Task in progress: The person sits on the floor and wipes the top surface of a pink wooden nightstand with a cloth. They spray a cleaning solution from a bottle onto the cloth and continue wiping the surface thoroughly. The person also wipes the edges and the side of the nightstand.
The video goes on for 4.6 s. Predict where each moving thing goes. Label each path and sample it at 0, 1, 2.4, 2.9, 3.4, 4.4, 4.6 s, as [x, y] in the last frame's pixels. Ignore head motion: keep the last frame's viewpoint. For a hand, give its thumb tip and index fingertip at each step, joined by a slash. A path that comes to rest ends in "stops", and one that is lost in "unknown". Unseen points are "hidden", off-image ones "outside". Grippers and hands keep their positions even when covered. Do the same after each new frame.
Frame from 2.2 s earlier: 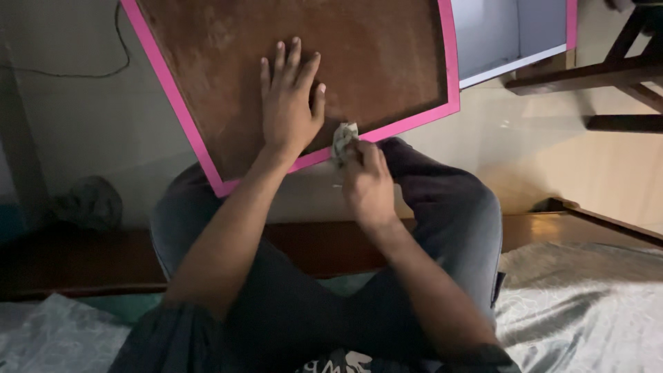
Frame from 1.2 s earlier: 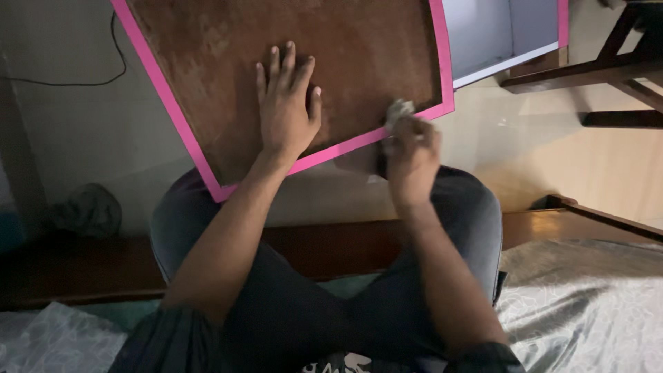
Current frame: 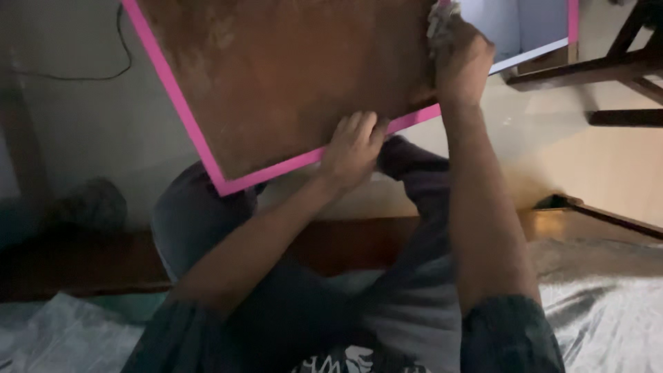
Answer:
crumpled beige cloth: [441, 23] [416, 77] [370, 113] [379, 94] [385, 53] [392, 37] outside
pink nightstand with brown top: [306, 67] [280, 54] [260, 37] [257, 34] [260, 40] [263, 32] [259, 30]
left hand: [377, 136]/[383, 117] [342, 153]/[321, 161] [335, 98]/[326, 53] [341, 95]/[330, 53] [346, 87]/[331, 49] [353, 89]/[340, 48] [352, 89]/[338, 50]
right hand: [450, 42]/[451, 20] [410, 87]/[422, 75] [380, 135]/[373, 126] [388, 104]/[385, 101] [395, 77]/[389, 61] [402, 56]/[400, 53] [400, 6]/[401, 6]

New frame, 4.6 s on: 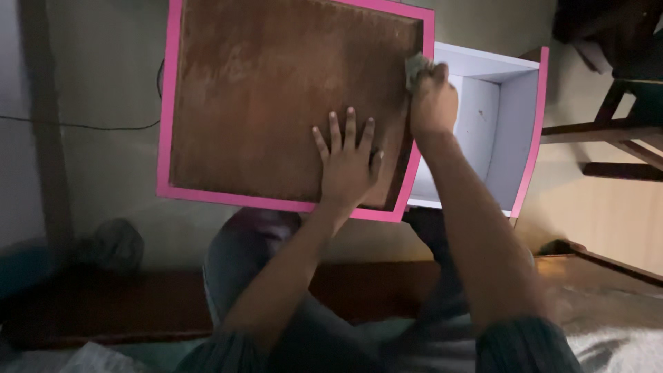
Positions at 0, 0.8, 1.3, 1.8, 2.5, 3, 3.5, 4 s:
crumpled beige cloth: [417, 72] [418, 61] [404, 123] [381, 148] [364, 104] [351, 162] [359, 165] [358, 160]
clear plastic packet with yellow and green label: hidden hidden hidden [466, 153] [466, 153] [466, 153] [419, 108] [438, 127]
left hand: [380, 154]/[369, 119] [381, 154]/[369, 121] [368, 176]/[377, 138] [367, 178]/[359, 160] [374, 118]/[382, 90] [354, 172]/[365, 153] [359, 177]/[373, 154] [359, 171]/[371, 149]
right hand: [423, 81]/[424, 80] [421, 79]/[432, 71] [384, 152]/[380, 138] [403, 231]/[405, 216] [372, 206]/[380, 168] [385, 198]/[396, 162] [384, 140]/[390, 121] [470, 156]/[484, 150]

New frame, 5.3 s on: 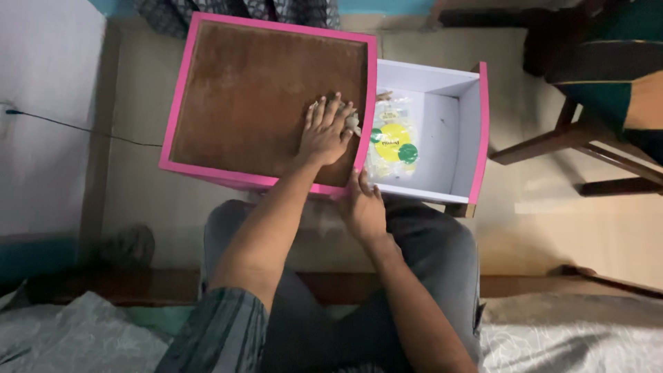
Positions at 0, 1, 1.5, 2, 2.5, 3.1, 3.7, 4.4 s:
crumpled beige cloth: [338, 115] [307, 83] [257, 165] [276, 64] [278, 9] [262, 180] outside outside
pink nightstand with brown top: [280, 106] [282, 100] [283, 102] [281, 98] [283, 95] [288, 100] [282, 98] [322, 124]
left hand: [349, 132]/[350, 104] [348, 114]/[347, 88] [333, 155]/[331, 128] [330, 106]/[324, 78] [335, 66]/[325, 38] [333, 143]/[327, 112] [292, 173]/[273, 154] [362, 194]/[353, 180]
right hand: [339, 197]/[357, 169] [338, 195]/[361, 166] [340, 192]/[358, 162] [344, 195]/[357, 168] [343, 196]/[353, 173] [350, 186]/[356, 164] [348, 180]/[353, 166] [417, 180]/[421, 157]

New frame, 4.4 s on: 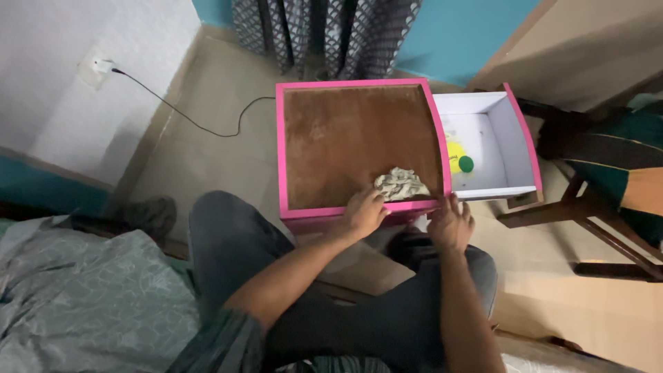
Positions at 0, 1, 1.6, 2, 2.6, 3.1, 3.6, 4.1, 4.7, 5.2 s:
crumpled beige cloth: [400, 185] [371, 179] [347, 97] [321, 50] [316, 24] [309, 23] [292, 48] [291, 64] [302, 45] [293, 56]
left hand: [389, 213]/[382, 200] [348, 193]/[345, 163] [316, 175]/[296, 137] [315, 165]/[297, 132] [308, 159]/[296, 133] [302, 158]/[290, 128] [303, 158]/[288, 125] [304, 159]/[294, 128] [305, 163]/[296, 130] [301, 158]/[290, 128]
right hand: [436, 212]/[442, 193] [353, 200]/[351, 187] [381, 164]/[381, 140] [377, 153]/[377, 137] [373, 149]/[374, 131] [370, 149]/[374, 135] [341, 163]/[338, 151] [329, 172]/[320, 154] [344, 164]/[336, 144] [336, 169]/[333, 152]

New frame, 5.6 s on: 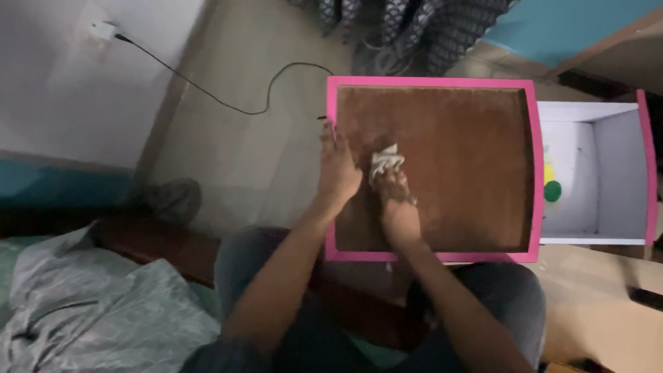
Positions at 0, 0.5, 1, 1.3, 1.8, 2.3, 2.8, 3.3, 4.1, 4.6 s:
crumpled beige cloth: [387, 166] [359, 110] [352, 177] [352, 226] [365, 152] [390, 108] [453, 105] [501, 101] [380, 131] [403, 193]
pink nightstand with brown top: [437, 169] [438, 185] [438, 180] [436, 177] [435, 176] [438, 177] [437, 175] [441, 174] [429, 174] [427, 175]
left hand: [355, 163]/[334, 126] [350, 167]/[327, 131] [340, 153]/[333, 126] [346, 150]/[327, 125] [359, 147]/[342, 122] [363, 150]/[345, 132] [363, 154]/[342, 135] [362, 155]/[344, 135] [361, 147]/[338, 125] [374, 209]/[351, 177]
right hand: [387, 200]/[384, 173] [347, 135]/[350, 112] [357, 220]/[352, 191] [359, 258]/[344, 243] [358, 182]/[361, 157] [385, 122]/[400, 97] [448, 112]/[470, 93] [492, 110]/[517, 99] [362, 160]/[367, 136] [401, 216]/[406, 197]

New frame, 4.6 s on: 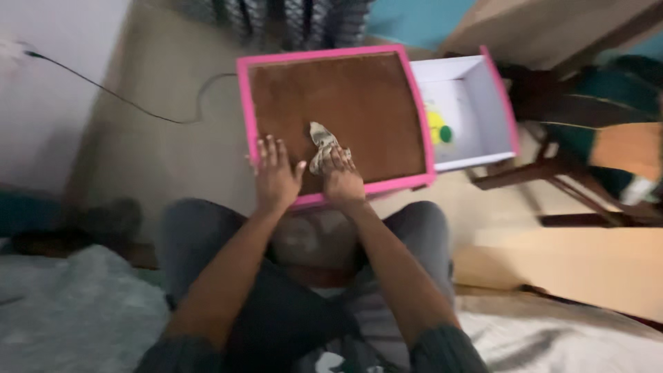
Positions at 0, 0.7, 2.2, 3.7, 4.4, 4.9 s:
crumpled beige cloth: [326, 148] [380, 146] [352, 156] [357, 155] [341, 156] [375, 155]
pink nightstand with brown top: [338, 124] [335, 112] [327, 111] [321, 107] [321, 105] [323, 111]
left hand: [302, 163]/[277, 140] [296, 162]/[279, 136] [329, 195]/[316, 161] [328, 197]/[314, 159] [324, 192]/[311, 157] [327, 193]/[312, 163]
right hand: [330, 168]/[330, 152] [385, 173]/[383, 153] [355, 189]/[349, 168] [356, 185]/[360, 154] [346, 182]/[342, 158] [377, 169]/[382, 150]

